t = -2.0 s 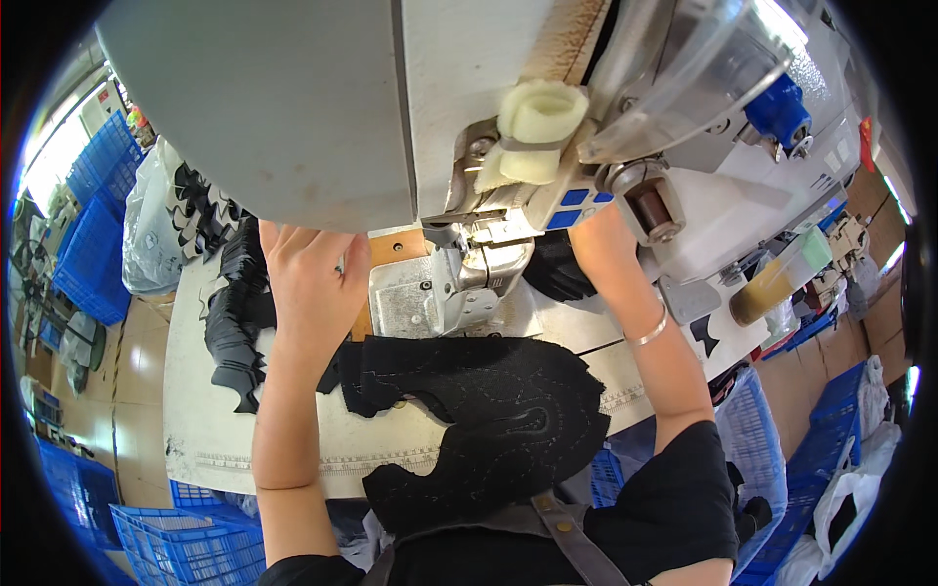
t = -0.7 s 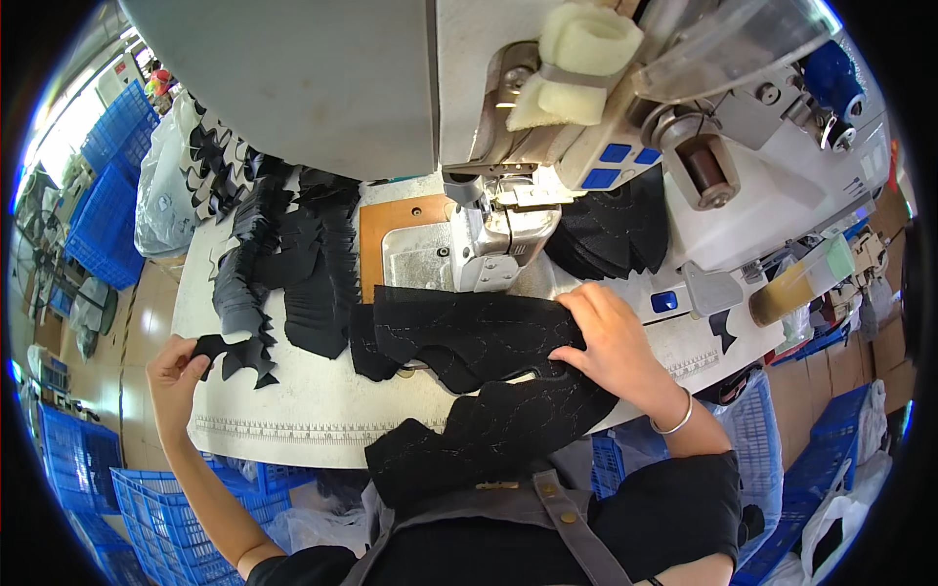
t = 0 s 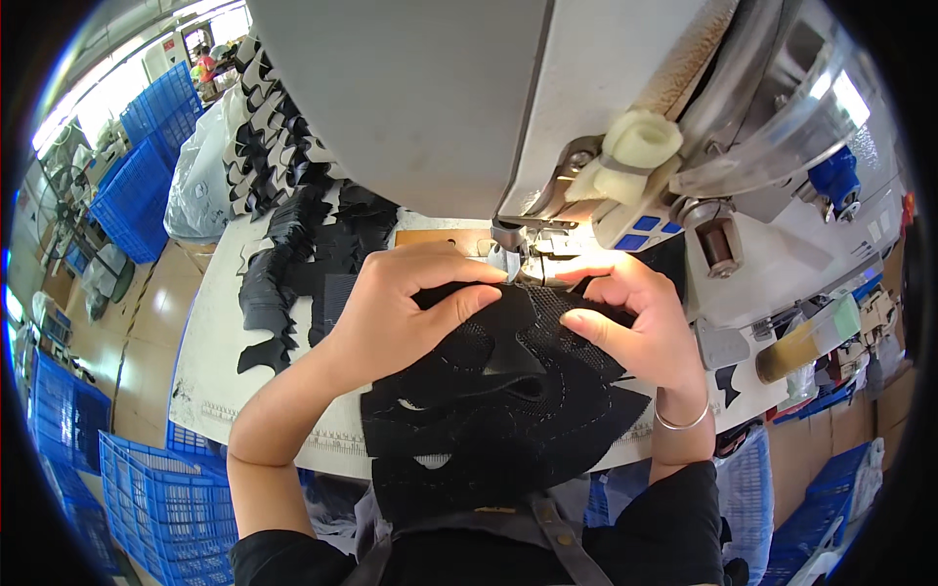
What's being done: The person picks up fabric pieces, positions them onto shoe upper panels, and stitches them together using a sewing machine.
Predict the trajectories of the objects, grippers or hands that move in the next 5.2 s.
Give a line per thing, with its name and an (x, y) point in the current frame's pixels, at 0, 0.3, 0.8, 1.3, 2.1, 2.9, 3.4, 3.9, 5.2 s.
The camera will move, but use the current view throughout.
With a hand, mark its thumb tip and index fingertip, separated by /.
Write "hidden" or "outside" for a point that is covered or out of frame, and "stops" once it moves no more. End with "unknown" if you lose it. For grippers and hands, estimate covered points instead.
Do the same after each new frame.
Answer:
black mesh shoe upper panel: (520, 374) (530, 372) (523, 358) (524, 357) (511, 368) (508, 350) (516, 346) (515, 307) (575, 294)
small black pointed fabric piece: (506, 340) (512, 305) (508, 280) (516, 292) hidden (506, 268) (519, 270) (505, 245) (521, 259)
left hand: (489, 306)/(496, 279) (489, 270)/(487, 253) (489, 244)/(491, 215) (469, 312)/(500, 284) (489, 313)/(496, 266) (465, 362)/(461, 267) (473, 365)/(462, 274) (474, 321)/(464, 266) (483, 281)/(494, 259)
right hand: (568, 327)/(565, 285) (561, 298)/(554, 276) (561, 285)/(556, 285) (559, 295)/(557, 281) (549, 313)/(554, 291) (586, 288)/(568, 278) (584, 296)/(575, 279) (582, 284)/(564, 263) (492, 314)/(506, 288)

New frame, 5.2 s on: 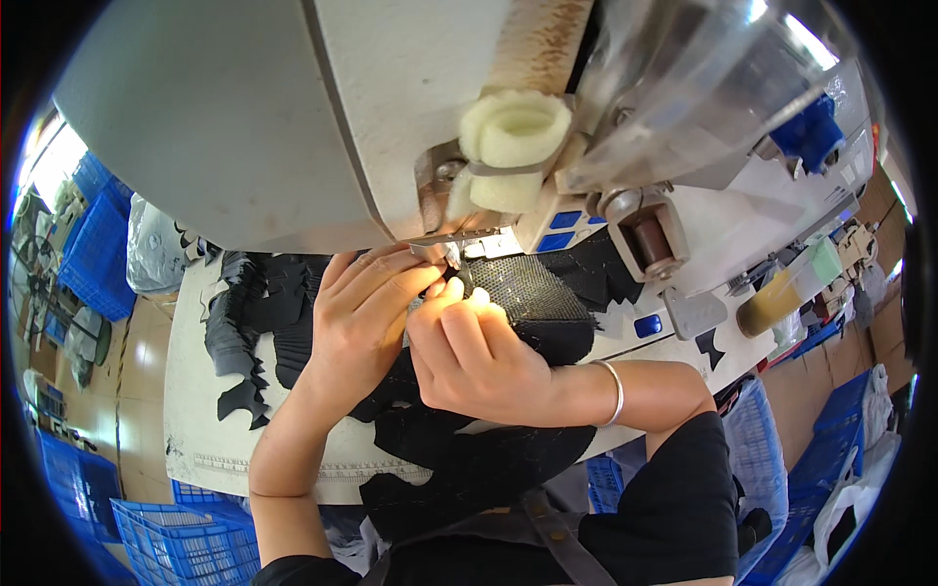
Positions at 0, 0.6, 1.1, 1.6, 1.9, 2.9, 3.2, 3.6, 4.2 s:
black mesh shoe upper panel: (513, 300) (462, 343) (470, 334) (455, 339) (422, 339) (477, 299) (498, 298) (491, 297) (452, 317)
long black fabric strip: hidden hidden hidden hidden hidden (442, 326) (462, 332) (448, 359) (426, 370)
left hand: (425, 295)/(431, 272) (437, 298)/(449, 270) (426, 285)/(442, 272) (426, 327)/(426, 302) (286, 265)/(281, 227) (439, 351)/(451, 331) (441, 350)/(454, 330) (455, 334)/(413, 266) (456, 291)/(440, 316)
right hand: (442, 327)/(450, 298) (517, 355)/(494, 344) (485, 349)/(481, 334) (522, 322)/(502, 309) (507, 313)/(499, 311) (469, 395)/(471, 384) (472, 380)/(468, 384) (497, 353)/(490, 386) (476, 366)/(458, 398)

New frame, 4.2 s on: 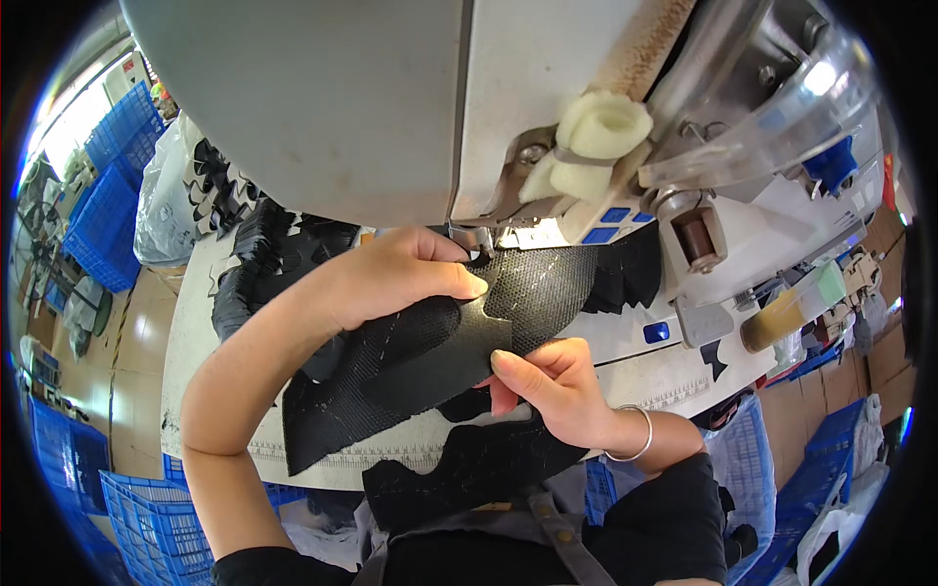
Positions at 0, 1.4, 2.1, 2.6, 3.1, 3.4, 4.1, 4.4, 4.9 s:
black mesh shoe upper panel: (476, 308) (455, 278) (471, 263) (501, 268) (505, 264) (425, 267) hidden hidden hidden
black mesh shoe upper panel: (491, 447) (491, 447) (491, 447) (491, 447) (491, 447) (491, 447) (491, 447) (491, 447) (515, 409)
long black fabric strip: (447, 359) (474, 322) (486, 268) (475, 262) (467, 259) hidden hidden hidden hidden
left hand: (482, 282)/(463, 306) (450, 293)/(436, 278) (449, 299)/(479, 286) (443, 275)/(461, 272) (436, 266)/(444, 245) (463, 309)/(477, 284) (397, 229)/(403, 223) (413, 245)/(427, 236) (244, 387)/(236, 367)
right hand: (499, 357)/(476, 389) (523, 288)/(518, 323) (559, 300)/(546, 277) (538, 308)/(536, 290) (530, 305)/(529, 288) (562, 297)/(555, 284) (583, 193)/(584, 170) (576, 287)/(601, 232) (537, 380)/(543, 335)

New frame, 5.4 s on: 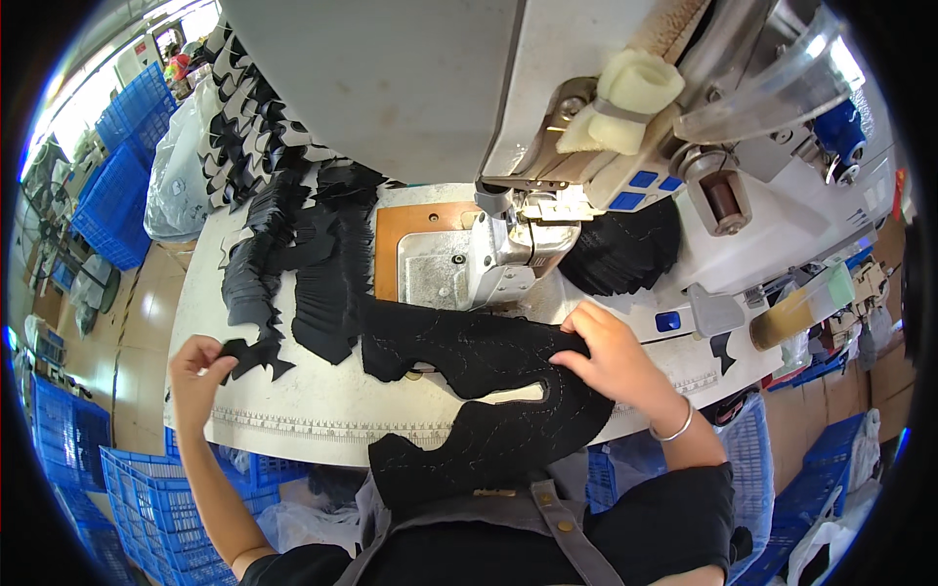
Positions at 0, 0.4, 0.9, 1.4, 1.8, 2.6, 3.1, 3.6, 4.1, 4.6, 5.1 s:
black mesh shoe upper panel: (513, 378) (495, 378) (522, 358) (533, 336) (520, 334) (513, 316) (488, 318) (506, 322) (509, 324) (507, 305) (537, 243)
small black pointed fabric piece: (254, 355) (424, 322) (505, 298) (500, 257) (488, 251) (498, 245) (482, 247) (500, 243) (509, 244) (496, 227) (525, 230)
left hand: (231, 362)/(224, 353) (457, 336)/(444, 313) (474, 272)/(481, 247) (485, 227)/(481, 198) (464, 236)/(457, 193) (445, 261)/(467, 238) (441, 294)/(445, 219) (462, 328)/(447, 239) (473, 336)/(449, 248) (459, 307)/(447, 234) (484, 304)/(498, 258)
right hand: (553, 363)/(567, 331) (541, 336)/(544, 309) (547, 288)/(541, 256) (554, 245)/(546, 246) (549, 244)/(542, 248) (559, 268)/(557, 245) (572, 273)/(545, 253) (580, 257)/(557, 250) (571, 260)/(558, 247) (570, 245)/(550, 232) (534, 278)/(540, 253)

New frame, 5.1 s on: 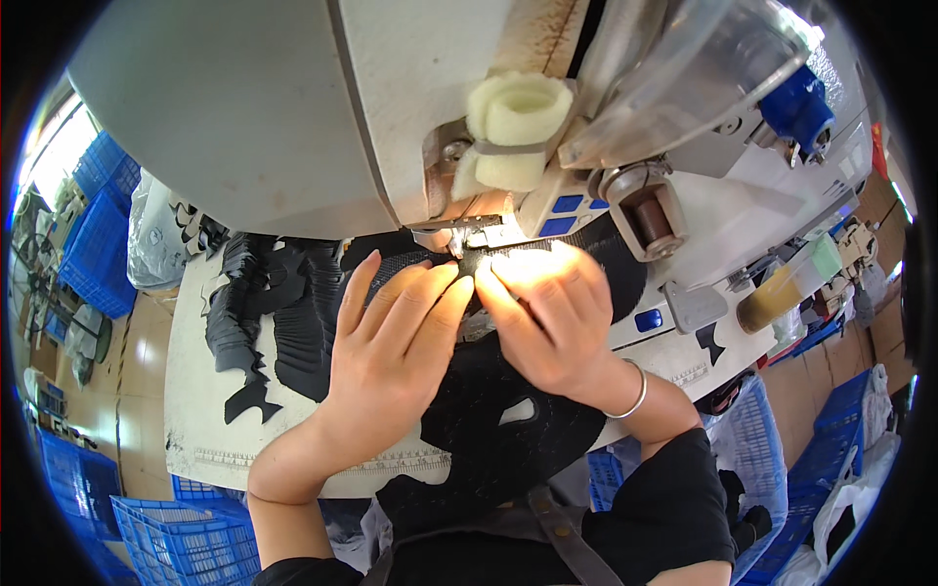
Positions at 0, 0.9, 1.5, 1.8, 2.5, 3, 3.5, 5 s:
black mesh shoe upper panel: (476, 278) (524, 295) (472, 333) (466, 343) (462, 338) (398, 333) (409, 345) (490, 287)
long black fabric strip: hidden hidden hidden hidden hidden hidden (292, 293) (462, 310)
left hand: (448, 333)/(455, 287) (420, 297)/(433, 270) (437, 303)/(456, 268) (437, 299)/(460, 270) (426, 307)/(424, 286) (279, 282)/(274, 243) (286, 305)/(278, 277) (459, 342)/(470, 319)
right hand: (495, 302)/(497, 277) (451, 331)/(459, 293) (564, 364)/(512, 323) (499, 336)/(499, 333) (533, 304)/(508, 271) (488, 313)/(472, 302) (505, 319)/(497, 303) (494, 382)/(498, 367)

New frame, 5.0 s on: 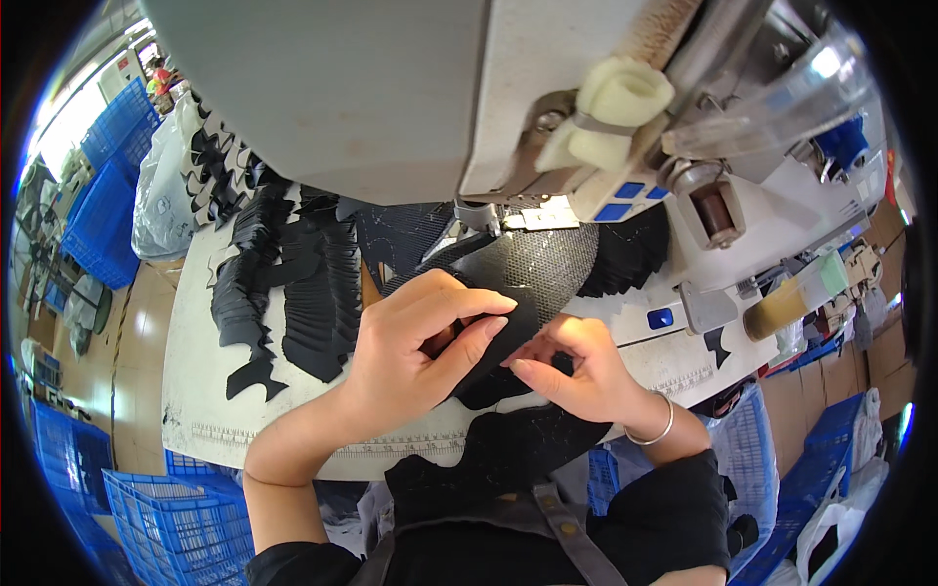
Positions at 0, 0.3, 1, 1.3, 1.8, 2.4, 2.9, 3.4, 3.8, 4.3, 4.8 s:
black mesh shoe upper panel: (520, 271) (532, 268) (512, 280) (483, 302) (469, 299) (473, 316) (441, 295) (461, 247) (493, 250) (503, 253) (424, 244)
long black fabric strip: (491, 293) (501, 302) (485, 332) (482, 339) (469, 329) (499, 320) (479, 303) (493, 252) (470, 239) (478, 244) hidden
left hand: (488, 324)/(501, 302) (492, 327)/(507, 300) (488, 294)/(456, 257) (493, 259)/(471, 281) (484, 253)/(488, 263) (494, 263)/(491, 254) (470, 249)/(447, 237) (474, 314)/(496, 282) (453, 281)/(470, 270) (441, 248)/(455, 247) (465, 280)/(481, 259)
right hand: (516, 367)/(520, 353) (516, 350)/(524, 358) (528, 325)/(537, 362) (528, 321)/(530, 365) (517, 314)/(516, 364) (541, 290)/(545, 327) (529, 270)/(534, 311) (552, 308)/(555, 293) (558, 291)/(548, 273) (538, 296)/(527, 275) (588, 256)/(592, 232)

